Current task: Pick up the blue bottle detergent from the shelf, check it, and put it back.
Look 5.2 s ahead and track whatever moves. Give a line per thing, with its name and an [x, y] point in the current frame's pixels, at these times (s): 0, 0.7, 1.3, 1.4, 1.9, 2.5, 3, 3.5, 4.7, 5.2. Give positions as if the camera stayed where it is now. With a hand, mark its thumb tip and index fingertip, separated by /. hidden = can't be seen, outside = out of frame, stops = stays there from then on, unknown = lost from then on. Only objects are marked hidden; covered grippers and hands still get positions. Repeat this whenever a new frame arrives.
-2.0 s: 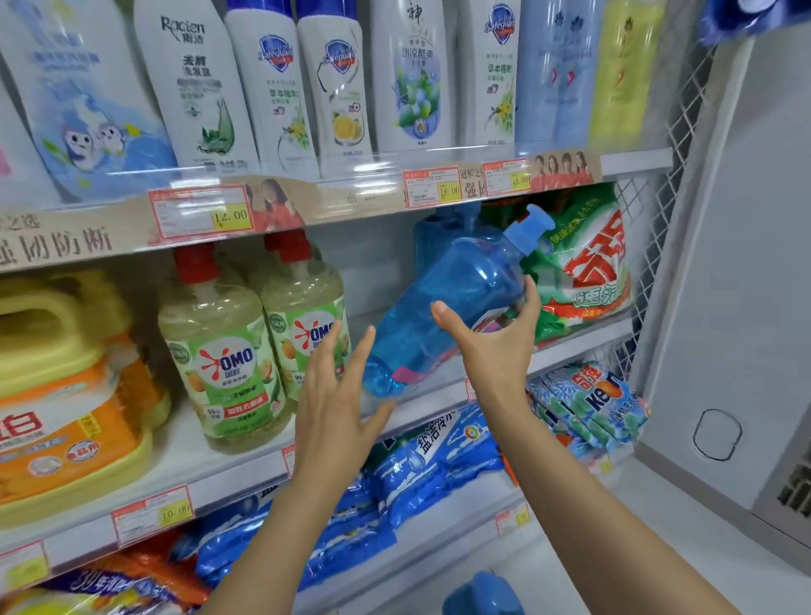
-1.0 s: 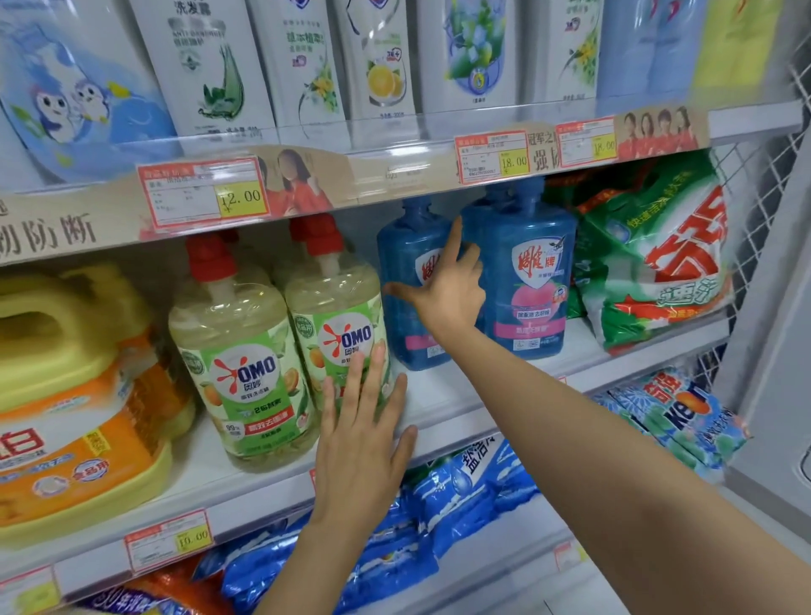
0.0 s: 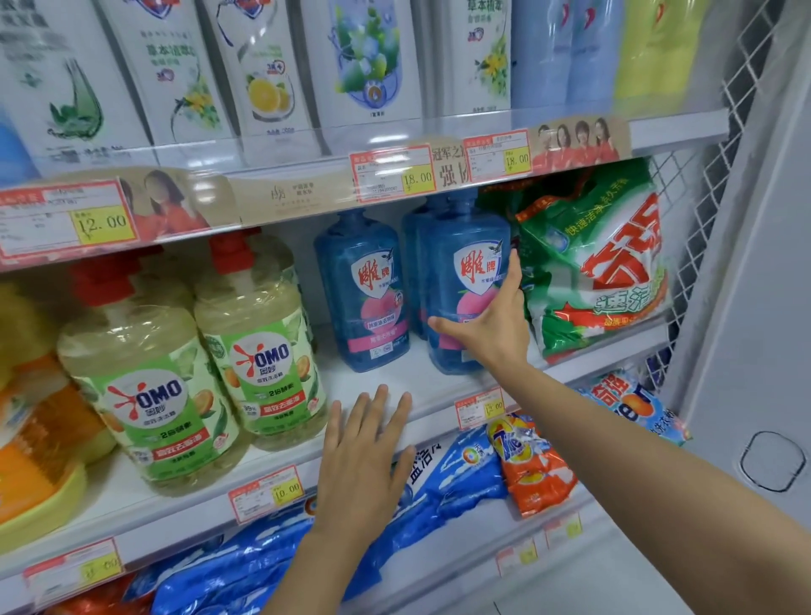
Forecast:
blue pump detergent bottle: [464, 287] [454, 291] [411, 294] [409, 300] [401, 428] [454, 614] outside outside outside outside
left hand: [411, 437]/[406, 391] [408, 424]/[395, 378] [407, 389]/[338, 337] [409, 389]/[336, 338] [415, 486]/[333, 429] outside/[360, 490] outside/[334, 518] outside/[378, 548] outside/[312, 540] outside/[374, 518]
right hand: [428, 320]/[514, 254] [417, 320]/[510, 255] [389, 288]/[462, 279] [389, 296]/[458, 282] [467, 383]/[497, 352] [491, 463]/[476, 459] [471, 477]/[475, 457] [481, 483]/[516, 448] [420, 538]/[545, 428] [474, 524]/[567, 407]

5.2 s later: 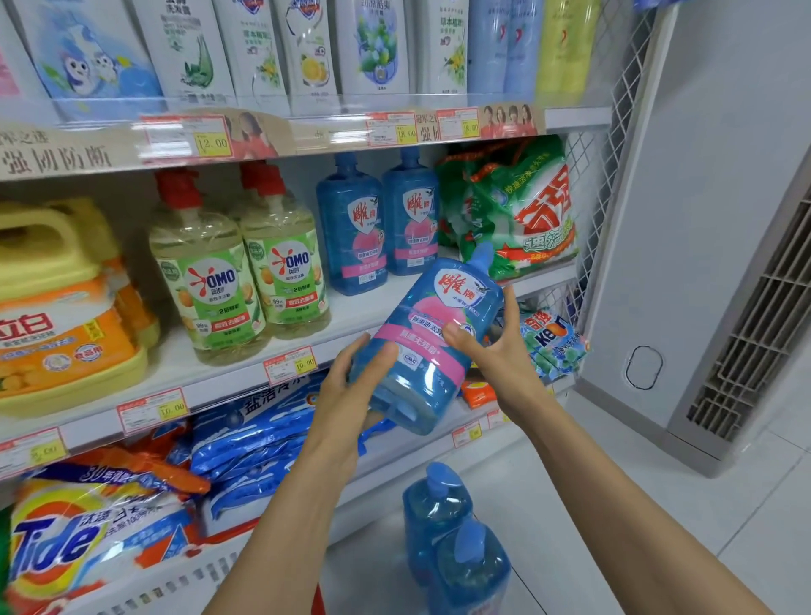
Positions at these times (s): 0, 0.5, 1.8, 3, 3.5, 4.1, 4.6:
blue pump detergent bottle: [428, 342] [448, 328] [546, 471] [543, 533] stops
blue pump detergent bottle: [412, 216] [412, 216] [412, 216] [412, 216] [412, 216] [426, 222] [426, 234]
left hand: [397, 353]/[384, 335] [443, 388]/[400, 322] [558, 475]/[516, 441] [393, 321]/[387, 294] [385, 329]/[376, 307] [387, 329]/[377, 307] [382, 321]/[376, 296]
right hand: [444, 329]/[498, 281] [454, 298]/[465, 313] [545, 494]/[558, 441] [452, 276]/[451, 262] [411, 225]/[438, 224] [421, 220]/[440, 237] [433, 219]/[437, 243]

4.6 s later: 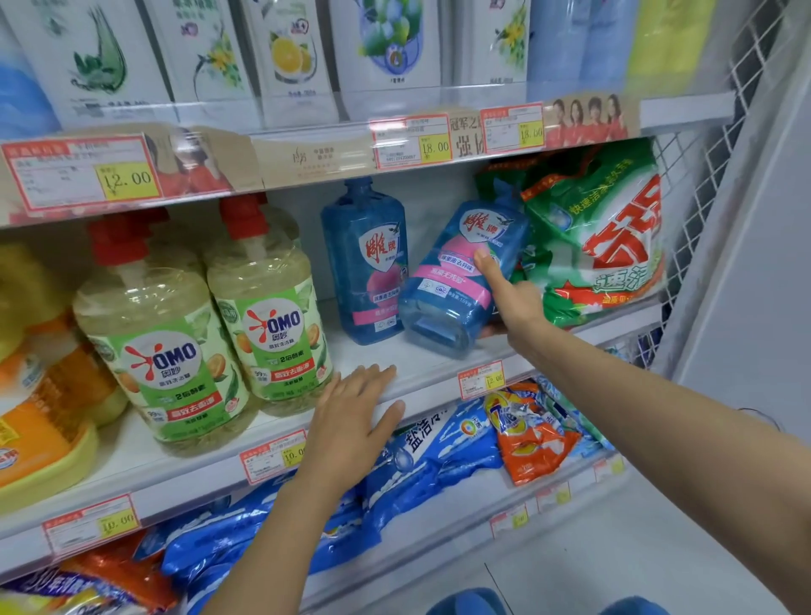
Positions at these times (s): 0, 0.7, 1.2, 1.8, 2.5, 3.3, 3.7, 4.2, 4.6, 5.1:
blue pump detergent bottle: [463, 273] [433, 410] [481, 495] [481, 486] [480, 537] [457, 483] [454, 506] [466, 485] [503, 391] [502, 259]
left hand: [399, 398]/[394, 358] [420, 481]/[390, 443] [477, 589]/[409, 473] [401, 537]/[439, 515] outside/[443, 498] [391, 554]/[404, 508] outside/[383, 499] [460, 597]/[409, 491] [496, 492]/[437, 389] [417, 407]/[406, 351]
right hand: [472, 254]/[477, 281] [456, 399]/[454, 434] [451, 454]/[460, 461] [510, 457]/[488, 434] [479, 480]/[453, 496] [475, 485]/[518, 399] [453, 508]/[535, 394] [486, 499]/[527, 390] [498, 387]/[553, 343] [487, 259]/[575, 253]

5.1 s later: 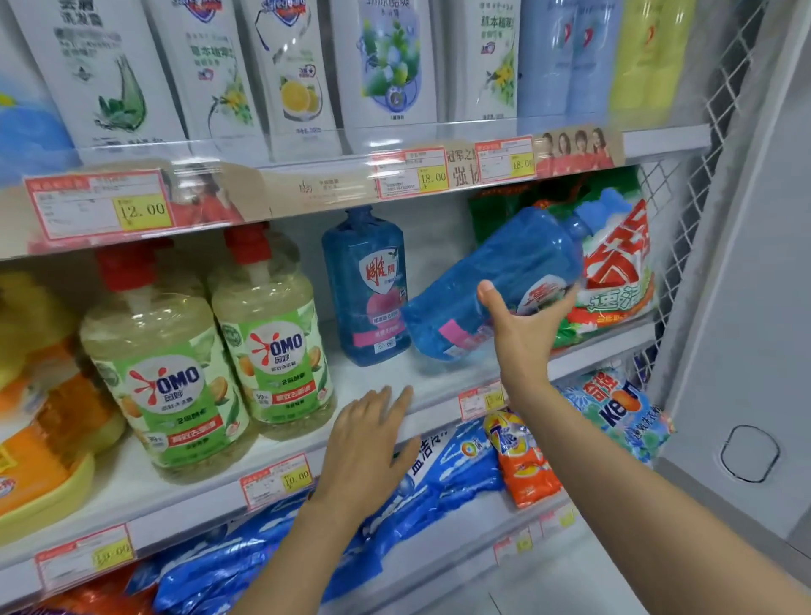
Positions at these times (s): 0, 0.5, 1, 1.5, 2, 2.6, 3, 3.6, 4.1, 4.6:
blue pump detergent bottle: [497, 281] [474, 275] [449, 272] [450, 259] stops
blue pump detergent bottle: outside outside outside outside outside [438, 583] [453, 440] [406, 323] [386, 310] [379, 315]
left hand: [417, 428]/[405, 372] [416, 426]/[411, 378] [412, 432]/[407, 390] outside/[429, 570] outside [475, 601]/[406, 527] [447, 499]/[382, 381] [381, 421]/[358, 350] [403, 398]/[362, 341] [400, 438]/[387, 387]
right hand: [482, 282]/[566, 275] [442, 275]/[530, 243] [423, 280]/[490, 229] [452, 610]/[456, 572] outside/[480, 612] [444, 581]/[506, 449] [446, 428]/[515, 352] [440, 277]/[488, 295] [354, 262]/[437, 228] [405, 343]/[452, 280]

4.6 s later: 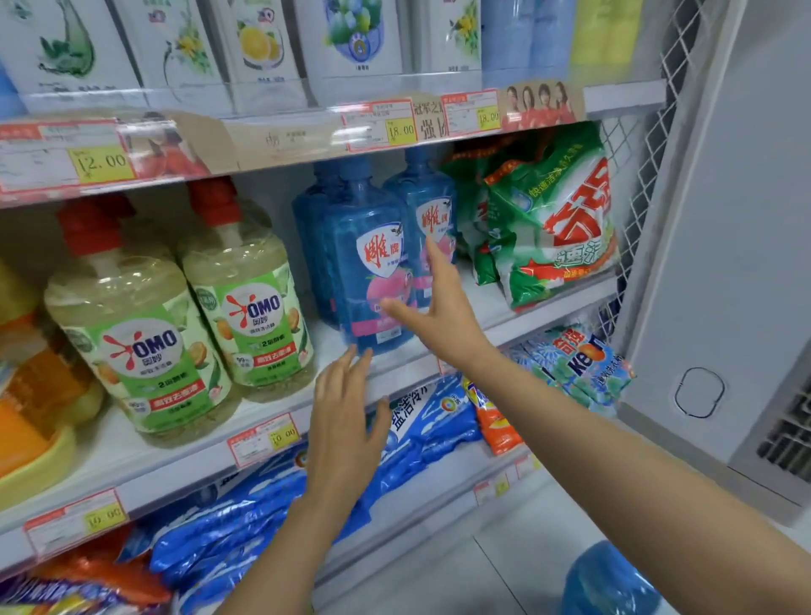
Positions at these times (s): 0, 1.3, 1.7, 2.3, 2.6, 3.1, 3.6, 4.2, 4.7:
blue pump detergent bottle: [608, 586] [608, 586] [608, 586] [608, 586] [608, 586] [608, 586] [608, 586] [608, 586] outside
blue pump detergent bottle: hidden [446, 506] [449, 308] [415, 261] [386, 267] [426, 268] [367, 266] [374, 269] [374, 269]
left hand: [383, 394]/[368, 346] [470, 567]/[404, 490] [413, 388]/[361, 297] [402, 352]/[359, 283] [378, 347]/[330, 289] [406, 331]/[388, 267] [380, 337]/[328, 283] [436, 425]/[412, 359] [507, 489]/[478, 431]
right hand: [383, 302]/[427, 239] [439, 556]/[493, 436] [428, 316]/[532, 251] [383, 266]/[470, 202] [333, 269]/[427, 202] [427, 228]/[497, 232] [322, 232]/[400, 186] [464, 312]/[486, 269] [625, 582]/[617, 538]

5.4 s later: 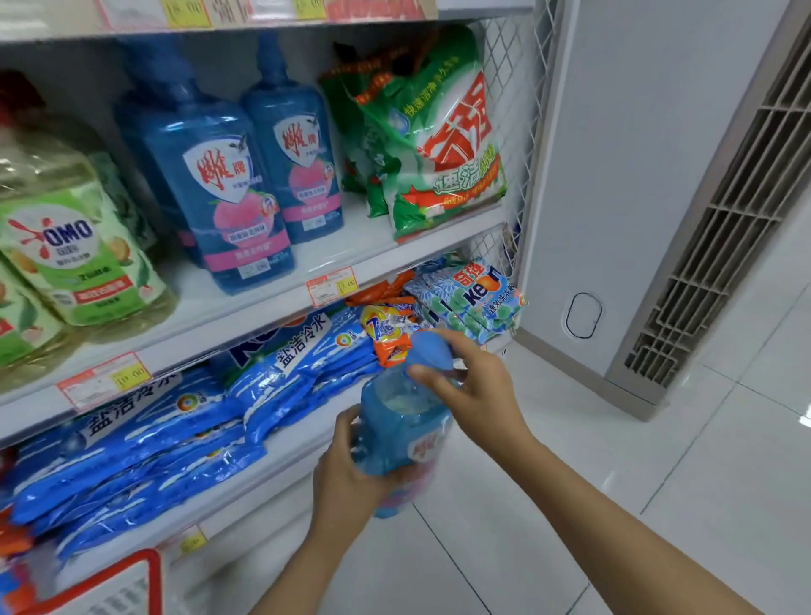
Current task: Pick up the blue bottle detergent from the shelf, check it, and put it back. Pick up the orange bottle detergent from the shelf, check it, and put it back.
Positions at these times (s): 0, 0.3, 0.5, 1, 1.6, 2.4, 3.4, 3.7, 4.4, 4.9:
blue pump detergent bottle: [403, 434] [370, 354] [368, 293] [363, 159] [335, 173] [308, 185] [331, 177] [331, 177] hidden hidden
white shopping basket with red rim: [108, 590] [108, 590] hidden hidden hidden hidden outside outside outside outside
left hand: [424, 471]/[375, 410] [387, 389]/[325, 326] [381, 333]/[309, 252] [270, 271]/[237, 181] [264, 284]/[227, 199] [257, 281]/[210, 204] outside outside outside unknown
right hand: [409, 365]/[417, 337] [346, 373]/[413, 267] [333, 301]/[415, 213] [326, 139]/[427, 92] [283, 158]/[359, 79] [247, 150]/[322, 72] outside/[103, 574] outside/[89, 584] outside unknown

